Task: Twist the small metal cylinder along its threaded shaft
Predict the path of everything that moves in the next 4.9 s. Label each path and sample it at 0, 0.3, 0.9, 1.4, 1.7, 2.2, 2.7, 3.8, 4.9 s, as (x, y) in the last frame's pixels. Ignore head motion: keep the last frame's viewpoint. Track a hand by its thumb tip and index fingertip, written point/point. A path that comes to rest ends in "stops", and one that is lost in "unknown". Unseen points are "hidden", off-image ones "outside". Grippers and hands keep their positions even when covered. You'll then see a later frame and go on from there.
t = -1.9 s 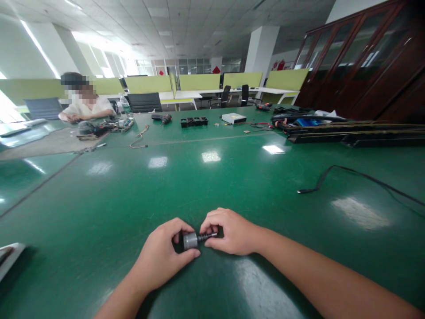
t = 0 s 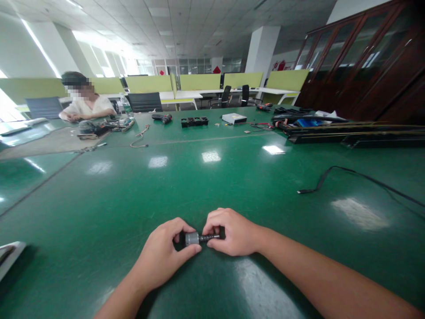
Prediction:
small black coil spring: (208, 237) (208, 238) (213, 236) (219, 233) (224, 229) (224, 229) (224, 230) (206, 238) (207, 238)
right hand: (210, 245)/(207, 241) (209, 248)/(208, 240) (211, 244)/(211, 240) (217, 241)/(217, 237) (223, 236)/(222, 234) (224, 236)/(224, 233) (224, 236)/(224, 234) (207, 245)/(203, 240) (206, 246)/(202, 241)

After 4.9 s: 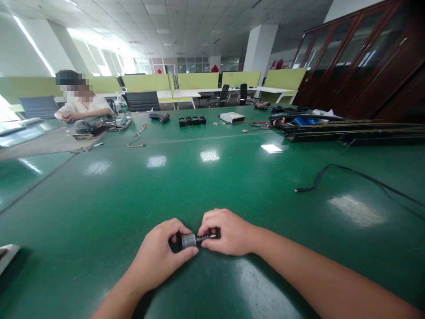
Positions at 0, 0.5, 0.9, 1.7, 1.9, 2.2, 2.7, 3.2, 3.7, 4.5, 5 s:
small black coil spring: (204, 237) (205, 238) (205, 238) (206, 239) (206, 238) (207, 237) (215, 235) (221, 228) (204, 237) stops
right hand: (204, 246)/(199, 241) (203, 246)/(201, 241) (206, 245)/(204, 241) (205, 247)/(205, 239) (207, 245)/(207, 240) (207, 245)/(207, 240) (214, 241)/(214, 238) (222, 236)/(221, 234) (207, 245)/(198, 235) (204, 244)/(199, 239) (204, 246)/(199, 239)

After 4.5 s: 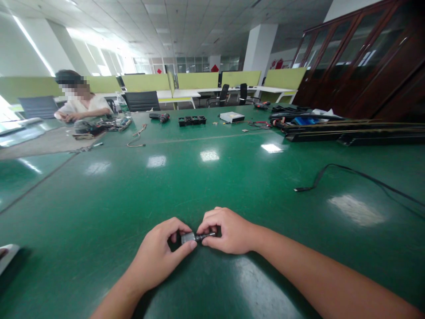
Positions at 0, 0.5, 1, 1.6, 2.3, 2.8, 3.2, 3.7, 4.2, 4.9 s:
small black coil spring: (203, 236) (204, 236) (204, 234) (204, 236) (205, 235) (205, 236) (209, 235) (222, 225) (217, 229) (202, 235)
right hand: (204, 243)/(199, 239) (203, 245)/(199, 239) (202, 242)/(197, 238) (205, 243)/(202, 240) (204, 244)/(204, 239) (205, 244)/(205, 239) (208, 244)/(208, 239) (219, 233)/(220, 232) (214, 239)/(214, 235) (205, 241)/(201, 237)

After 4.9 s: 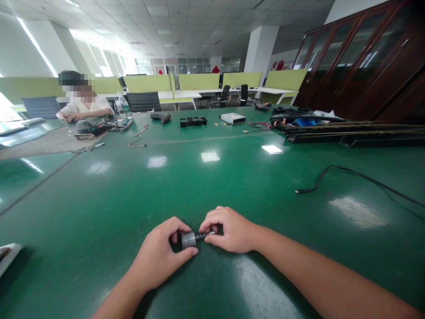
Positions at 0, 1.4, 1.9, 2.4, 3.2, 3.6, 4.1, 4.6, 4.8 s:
small black coil spring: (203, 236) (204, 236) (204, 236) (204, 236) (203, 236) (204, 237) (207, 235) (221, 225) (220, 226)
right hand: (206, 241)/(202, 237) (203, 248)/(198, 240) (202, 246)/(197, 240) (202, 247)/(200, 240) (206, 243)/(206, 238) (207, 245)/(206, 239) (207, 244)/(206, 238) (222, 231)/(221, 229) (221, 231)/(222, 230)

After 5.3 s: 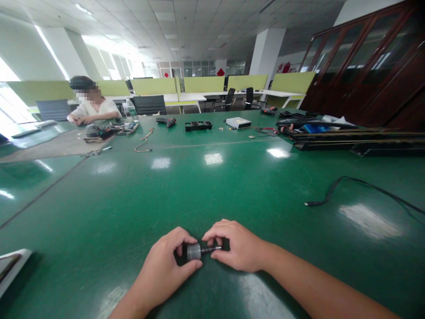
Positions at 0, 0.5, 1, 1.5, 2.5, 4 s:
small black coil spring: (209, 249) (208, 247) (209, 249) (210, 248) (211, 249) (221, 242)
right hand: (214, 258)/(203, 246) (210, 254)/(205, 250) (210, 261)/(204, 250) (208, 259)/(203, 251) (210, 260)/(209, 252) (219, 248)/(219, 246)

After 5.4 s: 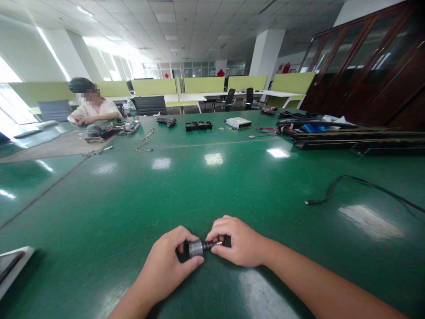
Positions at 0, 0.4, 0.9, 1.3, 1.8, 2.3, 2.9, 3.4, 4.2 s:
small black coil spring: (211, 245) (211, 246) (211, 246) (211, 246) (212, 247) (217, 246) (228, 240) (210, 247) (209, 247)
right hand: (213, 251)/(209, 246) (210, 254)/(205, 248) (210, 251)/(207, 248) (212, 252)/(209, 249) (211, 256)/(212, 249) (216, 253)/(218, 249) (227, 246)/(228, 245) (216, 253)/(204, 243) (211, 257)/(206, 249)

